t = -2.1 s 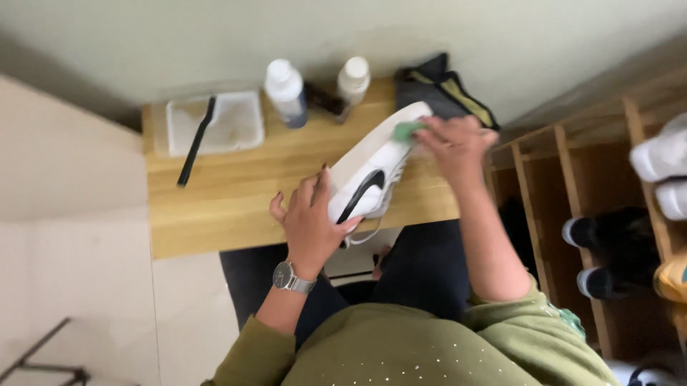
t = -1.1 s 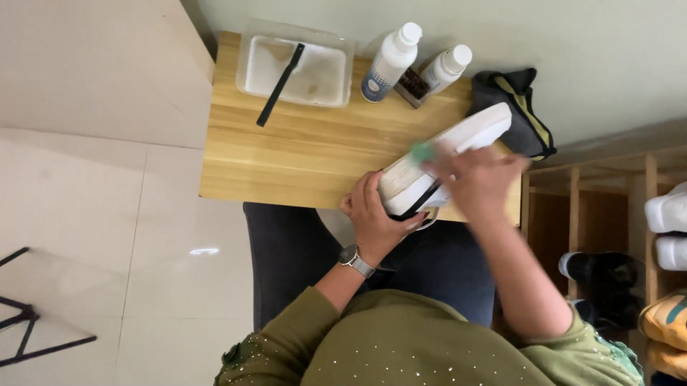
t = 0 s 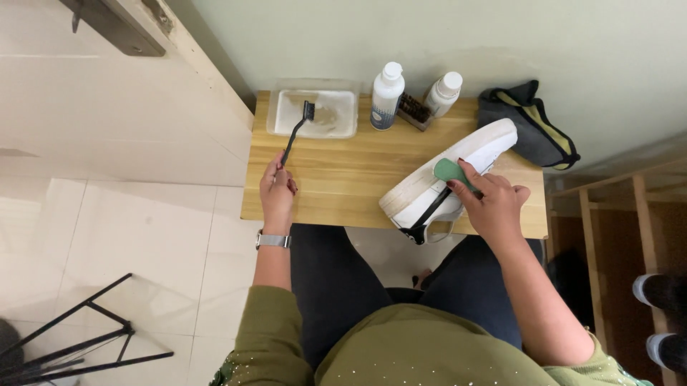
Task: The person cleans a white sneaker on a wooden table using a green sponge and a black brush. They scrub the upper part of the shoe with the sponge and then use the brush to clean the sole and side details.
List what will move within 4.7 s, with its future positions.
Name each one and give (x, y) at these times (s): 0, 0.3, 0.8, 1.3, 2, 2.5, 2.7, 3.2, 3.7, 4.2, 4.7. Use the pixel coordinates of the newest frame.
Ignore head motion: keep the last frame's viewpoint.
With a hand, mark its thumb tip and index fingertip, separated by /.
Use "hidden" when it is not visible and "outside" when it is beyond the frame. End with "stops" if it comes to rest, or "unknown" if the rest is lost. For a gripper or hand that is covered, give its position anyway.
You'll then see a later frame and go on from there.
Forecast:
green scrub brush: (454, 174) (454, 174) (464, 172) (485, 167) (448, 170) (369, 139) (359, 141) (355, 136) (341, 127) (343, 122) (330, 119)
thin black brush: (294, 135) (299, 139) (298, 144) (298, 146) (296, 147) (296, 150) (295, 150) (301, 151) (299, 153) (299, 153) (292, 152)
left hand: (280, 171)/(283, 154) (288, 180)/(287, 151) (291, 188)/(290, 162) (292, 187)/(292, 166) (287, 190)/(285, 167) (285, 192)/(284, 169) (286, 191)/(283, 170) (289, 194)/(286, 171) (289, 196)/(285, 173) (290, 194)/(285, 173) (284, 194)/(279, 174)
right hand: (452, 183)/(461, 164) (453, 184)/(462, 165) (463, 182)/(472, 163) (497, 170)/(487, 166) (448, 175)/(440, 176) (369, 136)/(366, 119) (362, 142)/(360, 113) (360, 143)/(361, 131) (354, 146)/(356, 143) (352, 138)/(355, 134) (351, 153)/(352, 150)

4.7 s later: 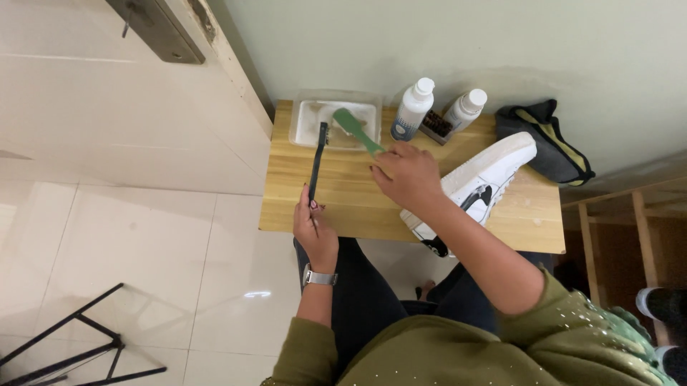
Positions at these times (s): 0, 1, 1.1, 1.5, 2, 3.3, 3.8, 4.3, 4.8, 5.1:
white sneaker with black swoosh: (472, 190) (472, 190) (472, 190) (472, 190) (472, 190) (472, 190) (474, 192) (472, 199) (484, 200) (486, 202)
thin black brush: (317, 164) (324, 161) (325, 161) (319, 162) (317, 158) (488, 191) (501, 214) (499, 203) (509, 204) (516, 199)
left hand: (311, 207)/(305, 186) (316, 203)/(312, 181) (317, 203)/(313, 181) (313, 205)/(309, 182) (311, 198)/(308, 177) (447, 235)/(444, 225) (458, 261)/(407, 198) (442, 252)/(416, 190) (457, 251)/(436, 191) (458, 252)/(441, 193)
right hand: (379, 166)/(380, 164) (489, 208)/(489, 200) (446, 190)/(449, 179) (374, 162)/(373, 148) (379, 164)/(384, 159) (481, 208)/(473, 190) (521, 219)/(509, 210) (507, 206)/(506, 200) (516, 204)/(516, 201) (520, 199)/(521, 196)

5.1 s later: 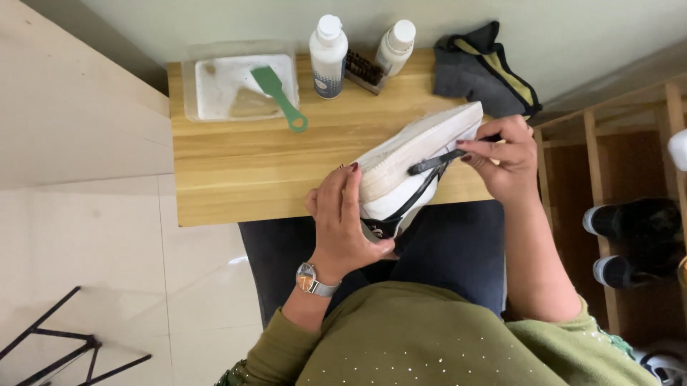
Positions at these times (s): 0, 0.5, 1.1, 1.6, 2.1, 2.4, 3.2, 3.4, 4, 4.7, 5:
white sneaker with black swoosh: (413, 168) (415, 170) (421, 173) (419, 171) (418, 169) (417, 171) (414, 175) (415, 179) (403, 180) (374, 156) (400, 212)
thin black brush: (449, 157) (449, 157) (446, 178) (433, 185) (421, 190) (425, 185) (460, 146) (457, 153) (460, 143) (552, 147) (588, 159)
left hand: (389, 227)/(357, 168) (389, 225)/(361, 168) (397, 229)/(382, 168) (392, 231)/(377, 169) (394, 231)/(372, 171) (392, 234)/(372, 167) (390, 234)/(358, 164) (394, 240)/(358, 164) (382, 235)/(336, 153) (369, 200)/(277, 125) (358, 283)/(237, 173)
right hand: (454, 156)/(453, 153) (456, 156)/(458, 151) (461, 172)/(459, 167) (449, 175)/(443, 177) (451, 171)/(425, 184) (440, 181)/(431, 189) (470, 152)/(465, 141) (470, 156)/(461, 149) (474, 150)/(471, 134) (571, 146)/(565, 139) (608, 160)/(596, 153)

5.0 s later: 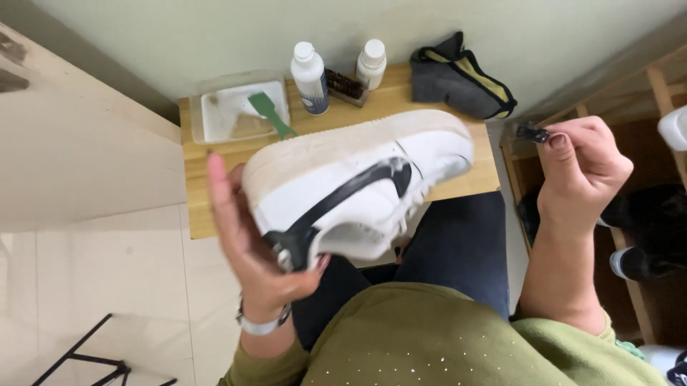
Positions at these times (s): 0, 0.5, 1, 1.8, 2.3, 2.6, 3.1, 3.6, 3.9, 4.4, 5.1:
white sneaker with black swoosh: (349, 184) (352, 204) (374, 180) (383, 187) (387, 187) (388, 187) (386, 181) (383, 179) (382, 176) stops
thin black brush: (539, 135) (554, 133) (457, 151) (413, 172) (417, 170) (407, 179) (392, 186) (388, 184) (392, 175) (375, 185) (385, 189)
left hand: (323, 251)/(211, 159) (295, 261)/(192, 163) (360, 228)/(288, 154) (389, 239)/(323, 165) (390, 234)/(321, 166) (393, 235)/(322, 167) (388, 230)/(311, 163) (383, 229)/(308, 159) (385, 228)/(309, 160) stops
right hand: (554, 133)/(548, 129) (569, 136)/(562, 136) (465, 150)/(466, 141) (414, 179)/(417, 174) (418, 176)/(422, 171) (411, 175)/(414, 171) (405, 176)/(415, 174) (399, 180)/(401, 176) (397, 180)/(399, 177) (379, 183)/(384, 180) (398, 185)/(403, 186)

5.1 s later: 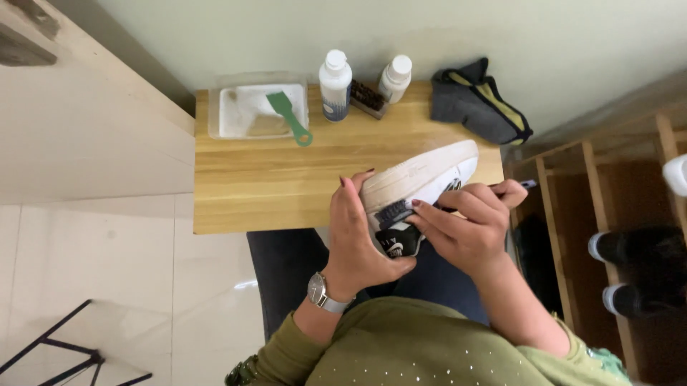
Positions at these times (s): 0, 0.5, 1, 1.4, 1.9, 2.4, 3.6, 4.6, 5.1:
white sneaker with black swoosh: (412, 193) (411, 187) (414, 177) (420, 173) (418, 175) (422, 180) (416, 171) (421, 177) (415, 181)
thin black brush: (408, 209) (419, 194) (430, 177) (431, 175) (433, 176) (429, 201) (429, 176) (445, 171) (446, 170)
left hand: (406, 246)/(341, 174) (405, 236)/(341, 164) (411, 220)/(353, 149) (417, 220)/(357, 151) (415, 220)/(357, 158) (418, 222)/(363, 163) (416, 219)/(354, 157) (401, 224)/(348, 168) (391, 228)/(338, 169)
right hand: (422, 207)/(427, 208) (428, 189)/(433, 190) (433, 179)/(440, 174) (426, 183)/(431, 183) (432, 180)/(437, 181) (434, 192)/(440, 201) (431, 186)/(434, 180) (445, 175)/(453, 173) (449, 172)/(455, 168)

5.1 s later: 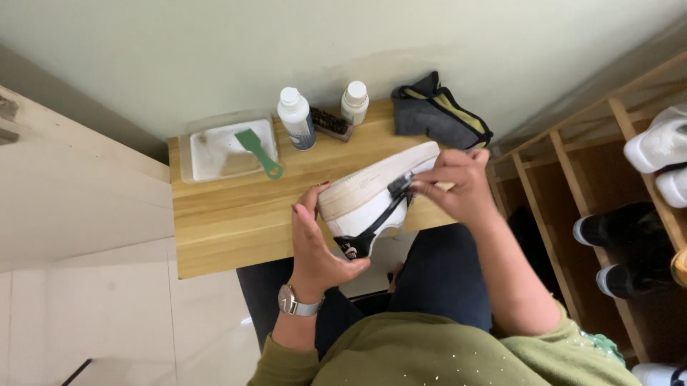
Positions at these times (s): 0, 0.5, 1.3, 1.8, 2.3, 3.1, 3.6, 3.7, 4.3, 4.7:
thin black brush: (409, 182) (398, 195) (406, 192) (406, 196) (399, 191) (412, 177) (385, 195) (398, 184) (415, 163) (450, 155)
left hand: (362, 247)/(292, 202) (361, 248)/(309, 186) (362, 245)/(328, 191) (372, 244)/(331, 191) (374, 242)/(345, 193) (379, 241)/(345, 191) (376, 240)/(351, 184) (373, 243)/(350, 185) (365, 246)/(335, 188) (369, 246)/(336, 195)
right hand: (412, 184)/(417, 179) (407, 188)/(412, 187) (409, 191)/(413, 189) (413, 192)/(418, 189) (400, 194)/(405, 191) (409, 180)/(412, 177) (390, 196)/(396, 193) (396, 187)/(401, 185) (414, 167)/(417, 167) (444, 154)/(448, 156)

